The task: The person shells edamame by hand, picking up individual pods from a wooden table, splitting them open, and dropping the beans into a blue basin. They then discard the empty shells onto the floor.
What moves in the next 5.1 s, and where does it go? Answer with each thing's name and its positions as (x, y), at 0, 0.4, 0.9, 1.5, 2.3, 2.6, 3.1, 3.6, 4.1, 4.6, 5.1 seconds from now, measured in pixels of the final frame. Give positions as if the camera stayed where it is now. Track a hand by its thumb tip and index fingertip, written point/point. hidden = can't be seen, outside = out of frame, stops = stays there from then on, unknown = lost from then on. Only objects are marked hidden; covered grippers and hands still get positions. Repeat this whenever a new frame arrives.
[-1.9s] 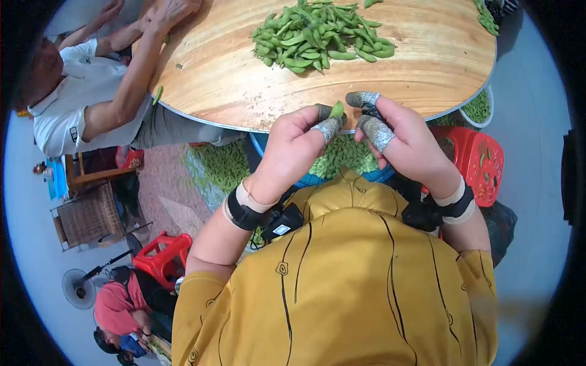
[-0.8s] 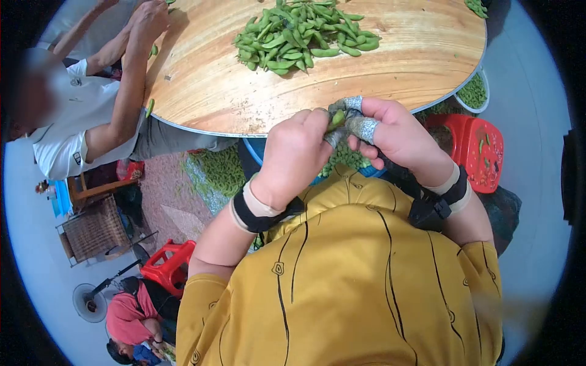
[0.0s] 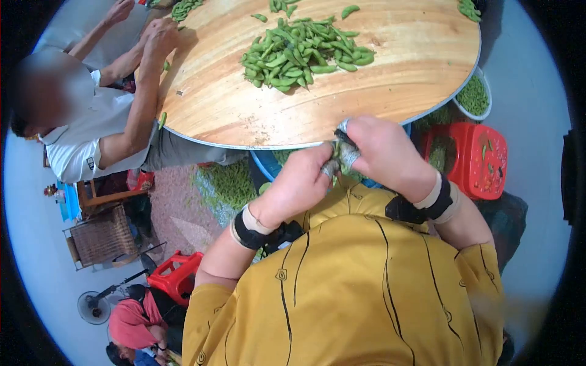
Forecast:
green edamame pod: (337, 152) (324, 154) (310, 169) hidden hidden hidden hidden hidden hidden hidden hidden
green edamame pod: hidden hidden hidden (308, 102) (329, 115) (330, 123) (326, 127) (336, 150) hidden hidden hidden
small black shelling knife: (344, 138) (345, 157) (340, 155) (343, 91) (350, 119) (345, 123) (346, 129) (343, 138) (340, 140) (347, 97) (354, 60)
left hand: (329, 165)/(334, 167) (309, 167)/(309, 168) (304, 184)/(300, 185) (310, 124)/(321, 122) (326, 132)/(335, 128) (323, 138)/(329, 144) (323, 143)/(322, 134) (327, 160)/(333, 162) (324, 167)/(328, 160) (264, 188)/(252, 187) (302, 124)/(310, 117)
right hand: (351, 152)/(351, 137) (348, 165)/(351, 153) (332, 170)/(331, 166) (330, 107)/(327, 98) (359, 136)/(333, 113) (351, 134)/(327, 119) (352, 144)/(331, 130) (350, 154)/(351, 137) (335, 154)/(339, 145) (334, 120)/(344, 111) (343, 72)/(350, 69)

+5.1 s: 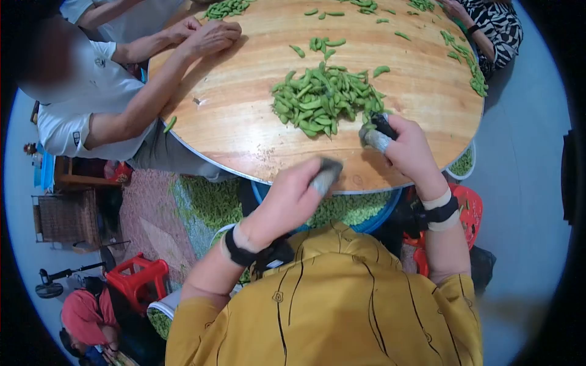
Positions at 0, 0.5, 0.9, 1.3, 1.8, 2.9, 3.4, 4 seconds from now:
green edamame pod: (369, 127) (350, 155) (348, 170) (349, 175) (347, 168) (347, 176) (343, 180) (339, 203)
small black shelling knife: (384, 125) (370, 157) (367, 171) (368, 173) (368, 175) (363, 179) (372, 185) (353, 193)
left hand: (332, 176)/(337, 170) (344, 170)/(352, 171) (338, 183)/(340, 173) (339, 194)/(341, 192) (342, 182)/(347, 176) (343, 191)/(336, 180) (336, 191)/(341, 198) (328, 212)/(333, 216)
right hand: (372, 134)/(377, 132) (366, 172)/(356, 156) (367, 183)/(352, 165) (363, 191)/(346, 176) (368, 185)/(352, 164) (362, 190)/(347, 178) (361, 192)/(359, 173) (351, 207)/(358, 193)

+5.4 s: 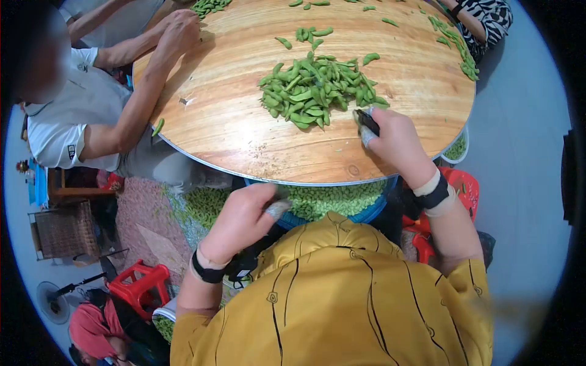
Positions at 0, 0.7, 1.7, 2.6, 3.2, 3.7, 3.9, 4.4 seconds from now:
green edamame pod: hidden (341, 155) (347, 162) (340, 174) (337, 168) (322, 198) (318, 196) hidden
green edamame pod: hidden (332, 172) hidden hidden (336, 199) (324, 218) (322, 214) (331, 236)
small black shelling knife: (367, 121) (368, 144) (365, 165) (356, 172) (347, 183) (339, 192) (336, 188) (342, 192)
left hand: (282, 204)/(276, 198) (331, 143)/(338, 161) (334, 178)/(336, 168) (332, 188)/(334, 178) (326, 181)/(335, 185) (312, 211)/(314, 207) (306, 206)/(310, 203) (324, 218)/(331, 217)
right hand: (367, 128)/(372, 123) (354, 157)/(350, 154) (365, 175)/(346, 162) (357, 183)/(338, 173) (356, 185)/(340, 174) (336, 205)/(333, 194) (334, 199)/(333, 188) (333, 204)/(336, 195)

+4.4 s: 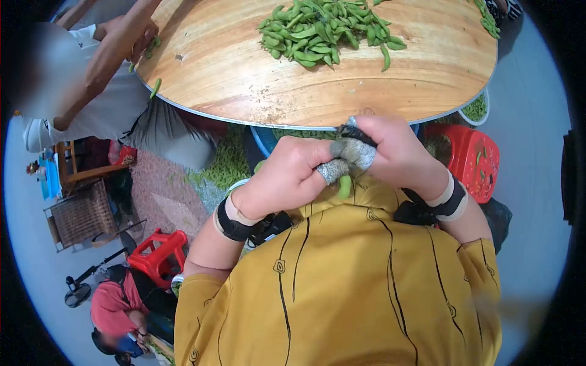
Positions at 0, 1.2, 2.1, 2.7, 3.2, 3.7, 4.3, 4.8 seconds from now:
green edamame pod: (344, 187) (368, 137) (352, 94) (359, 95) (358, 102) (360, 116) (357, 148) (339, 156)
small black shelling knife: (356, 135) (401, 122) (392, 94) (380, 100) (373, 105) (387, 113) (374, 133) (372, 143)
left hand: (335, 165)/(343, 164) (349, 139)/(358, 140) (346, 118)/(356, 112) (348, 116)/(353, 106) (342, 113)/(343, 104) (342, 132)/(354, 128) (334, 162)/(356, 150) (318, 172)/(330, 162)
right hand: (346, 148)/(349, 139) (381, 142)/(375, 124) (387, 106)/(371, 84) (382, 114)/(358, 91) (377, 121)/(355, 109) (374, 124)/(374, 107) (367, 151)/(367, 134) (367, 151)/(368, 140)

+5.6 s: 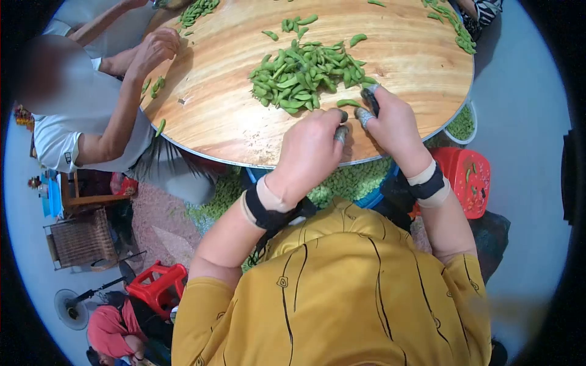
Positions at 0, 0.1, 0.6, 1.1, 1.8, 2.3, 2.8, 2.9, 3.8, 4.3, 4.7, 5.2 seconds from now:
curved green edamame pod: (349, 102) (346, 103) (347, 122) (343, 149) (344, 144) (335, 144) (336, 153) (334, 157) (341, 163) (332, 160) stops
small black shelling knife: (370, 100) (360, 99) (366, 137) (368, 129) (357, 145) (349, 144) (363, 144) (359, 144) (368, 152) (365, 153) (356, 145) (358, 147)
left hand: (339, 133)/(338, 125) (336, 126)/(335, 123) (344, 132)/(351, 132) (342, 152)/(347, 154) (331, 154)/(330, 146) (324, 163)/(322, 155) (331, 166)/(335, 167) (331, 169)/(331, 168) (332, 178)/(342, 180) (322, 177)/(335, 177) (329, 170)/(335, 175) (335, 171)/(337, 175)
right hand: (362, 112)/(371, 102) (358, 109)/(363, 97) (361, 146)/(357, 130) (356, 138)/(348, 133) (358, 153)/(340, 139) (351, 157)/(334, 145) (350, 153)/(344, 149) (346, 158)/(343, 154) (351, 164)/(348, 154) (350, 163)/(346, 154) (341, 162)/(335, 160) (345, 166)/(340, 159)

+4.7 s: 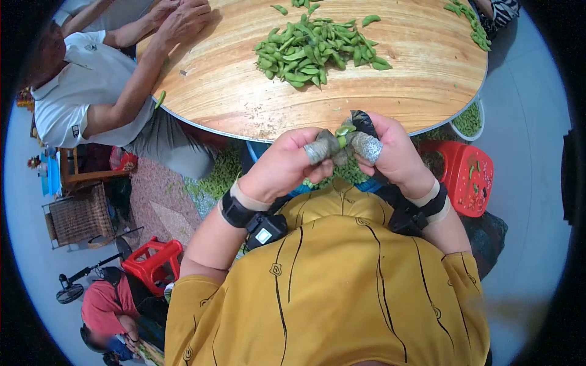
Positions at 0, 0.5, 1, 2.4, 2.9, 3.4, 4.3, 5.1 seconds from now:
curved green edamame pod: (343, 135) (341, 136) (337, 165) hidden hidden hidden hidden hidden
green edamame pod: hidden hidden hidden (336, 106) (342, 114) (338, 118) (322, 135) hidden
small black shelling knife: (363, 124) (365, 126) (354, 164) (358, 116) (357, 119) (351, 121) (366, 140) (354, 136)
left hand: (333, 147)/(339, 154) (339, 149)/(341, 154) (321, 166)/(337, 160) (326, 128)/(340, 123) (323, 128)/(327, 116) (315, 137)/(319, 126) (319, 153)/(326, 154) (319, 140)/(327, 146)
right hand: (346, 140)/(340, 137) (350, 144)/(346, 137) (356, 167)/(356, 155) (359, 134)/(343, 113) (360, 135)/(340, 110) (354, 140)/(332, 118) (354, 153)/(357, 143) (352, 148)/(335, 131)

